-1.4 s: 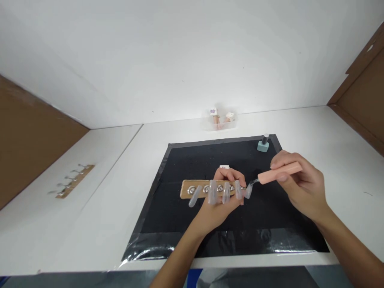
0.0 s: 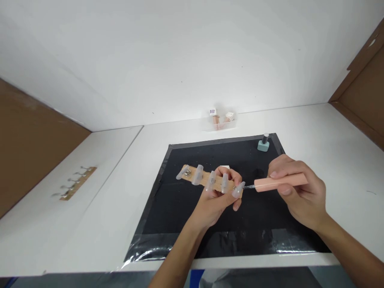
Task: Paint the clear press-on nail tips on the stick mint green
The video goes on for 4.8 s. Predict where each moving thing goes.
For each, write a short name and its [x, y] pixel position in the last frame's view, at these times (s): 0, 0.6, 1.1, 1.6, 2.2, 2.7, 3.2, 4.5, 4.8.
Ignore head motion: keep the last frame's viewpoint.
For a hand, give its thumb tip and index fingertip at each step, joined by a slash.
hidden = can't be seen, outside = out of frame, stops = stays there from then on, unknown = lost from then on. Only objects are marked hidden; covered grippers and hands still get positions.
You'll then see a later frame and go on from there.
wooden stick with clear nail tips: [211, 182] [212, 181] [212, 183] [213, 184] [214, 185] [214, 186] [215, 189] [219, 200] [222, 203]
peach-handled nail polish brush: [277, 182] [278, 178] [279, 182] [280, 179] [278, 182] [277, 183] [276, 187] [279, 173] [273, 173]
left hand: [246, 192]/[228, 182] [245, 192]/[228, 183] [246, 193]/[228, 183] [246, 194]/[229, 184] [245, 196]/[229, 185] [244, 196]/[229, 186] [248, 199]/[230, 189] [245, 200]/[235, 191] [243, 195]/[237, 192]
right hand: [278, 184]/[272, 180] [276, 182]/[271, 179] [279, 182]/[272, 180] [279, 180]/[272, 179] [278, 180]/[272, 179] [280, 182]/[272, 182] [277, 187]/[269, 188] [272, 164]/[276, 181] [265, 166]/[273, 184]

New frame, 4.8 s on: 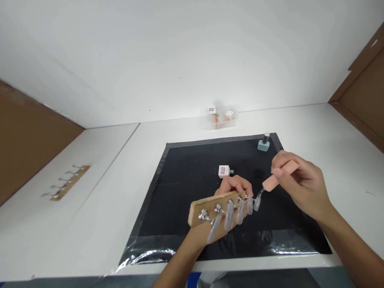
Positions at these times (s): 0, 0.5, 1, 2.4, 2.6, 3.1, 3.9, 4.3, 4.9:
wooden stick with clear nail tips: [224, 207] [225, 208] [220, 201] [216, 191] [217, 189] [229, 194] [234, 199] [237, 200] [238, 199]
peach-handled nail polish brush: [278, 177] [277, 176] [280, 172] [288, 177] [292, 169] [290, 184] [290, 194] [287, 185] [285, 199]
left hand: [246, 198]/[240, 196] [249, 200]/[240, 196] [250, 202]/[236, 194] [250, 202]/[234, 192] [249, 201]/[234, 192] [252, 202]/[246, 200] [258, 207]/[252, 209] stops
right hand: [269, 169]/[278, 187] [270, 166]/[278, 186] [274, 165]/[278, 182] [286, 172]/[282, 180] [293, 161]/[287, 168] [293, 178]/[284, 183] [288, 191]/[282, 195] [279, 183]/[283, 193] [274, 195]/[281, 206]

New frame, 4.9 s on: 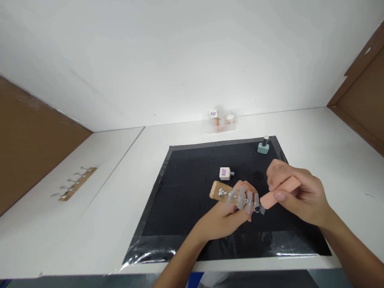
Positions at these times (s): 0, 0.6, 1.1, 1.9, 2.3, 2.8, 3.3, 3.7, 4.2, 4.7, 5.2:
peach-handled nail polish brush: [278, 194] [275, 184] [279, 175] [275, 189] [283, 171] [281, 171] [282, 190] [282, 182] [281, 179] [281, 183] [286, 195]
left hand: [257, 204]/[251, 206] [256, 205]/[247, 203] [254, 208]/[247, 204] [250, 211]/[247, 206] [251, 216]/[251, 206] [246, 198]/[250, 195] [250, 205]/[247, 202] [248, 206]/[243, 207] [250, 206]/[250, 210] [251, 205]/[252, 210] [251, 203]/[247, 207]
right hand: [269, 190]/[275, 200] [273, 179]/[271, 187] [279, 173]/[275, 180] [278, 187]/[270, 191] [285, 163]/[278, 169] [285, 160]/[277, 169] [287, 186]/[276, 188] [283, 177]/[276, 183] [279, 171]/[276, 182] [271, 172]/[274, 184] [284, 191]/[277, 193]

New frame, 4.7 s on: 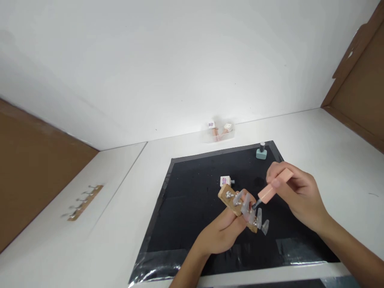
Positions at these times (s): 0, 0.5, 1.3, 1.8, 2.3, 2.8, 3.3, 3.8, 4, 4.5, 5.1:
wooden stick with clear nail tips: [241, 210] [239, 208] [236, 212] [240, 211] [239, 211] [238, 213] [239, 213] [244, 217] [244, 216] [244, 218] [244, 220]
peach-handled nail polish brush: [274, 188] [276, 199] [274, 189] [270, 202] [269, 208] [282, 201] [281, 198] [282, 192] [270, 204] [285, 195] [282, 186]
left hand: [249, 212]/[252, 217] [248, 210]/[247, 214] [243, 207]/[242, 214] [243, 209]/[244, 208] [244, 208]/[244, 207] [243, 207]/[243, 211] [244, 208]/[245, 214] [253, 215]/[251, 221] [256, 216]/[248, 219] [254, 217]/[248, 218] [252, 218]/[252, 223]
right hand: [264, 178]/[268, 189] [274, 196]/[269, 198] [269, 190]/[268, 196] [264, 203]/[266, 208] [272, 221]/[262, 211] [280, 204]/[272, 206] [273, 192]/[275, 206] [272, 184]/[275, 198] [269, 199]/[269, 204] [276, 189]/[277, 200] [272, 174]/[285, 197]

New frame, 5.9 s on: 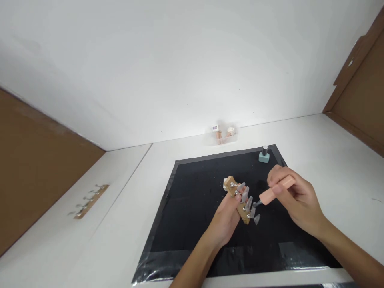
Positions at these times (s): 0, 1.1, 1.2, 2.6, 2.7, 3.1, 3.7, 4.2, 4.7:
wooden stick with clear nail tips: [239, 200] [245, 206] [245, 206] [246, 210] stops
peach-handled nail polish brush: [275, 191] [270, 192] [274, 188] [273, 199] [268, 200] [268, 198] [280, 191] [270, 198] [270, 200]
left hand: [243, 192]/[245, 192] [250, 199]/[253, 201] [249, 200]/[253, 200] [245, 198]/[250, 202] [246, 198]/[250, 201] [248, 197]/[252, 200] [251, 200]/[252, 205] [249, 198]/[253, 204] [247, 197]/[253, 202]
right hand: [272, 182]/[274, 196] [266, 188]/[267, 198] [267, 183]/[270, 196] [272, 198]/[269, 201] [267, 198]/[267, 204] [266, 194]/[269, 202] [271, 189]/[272, 200] [268, 198]/[266, 200] [264, 198]/[266, 202]

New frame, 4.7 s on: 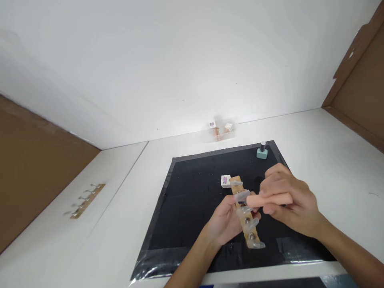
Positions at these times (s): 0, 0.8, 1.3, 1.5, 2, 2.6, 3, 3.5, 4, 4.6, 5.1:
wooden stick with clear nail tips: [244, 212] [242, 210] [238, 206] [235, 202] [235, 201] [241, 206] [241, 208] [243, 213] [246, 216] [245, 217] [240, 208]
peach-handled nail polish brush: [268, 200] [282, 186] [279, 174] [273, 177] [271, 183] [272, 186] [272, 185] [272, 187] [265, 200] [276, 192] [273, 173]
left hand: [244, 196]/[250, 201] [243, 196]/[248, 198] [233, 185]/[245, 185] [229, 181]/[237, 187] [231, 182]/[233, 182] [239, 189]/[240, 193] [241, 190]/[242, 195] [240, 191]/[243, 195] [244, 191]/[246, 196] [242, 191]/[244, 194] [220, 185]/[228, 182]
right hand: [261, 198]/[263, 202] [273, 178]/[277, 190] [281, 169]/[275, 174] [273, 172]/[269, 180] [271, 180]/[268, 188] [269, 185]/[266, 191] [266, 181]/[268, 191] [266, 183]/[267, 190] [260, 198]/[261, 203] [271, 185]/[270, 197] [271, 182]/[263, 184]

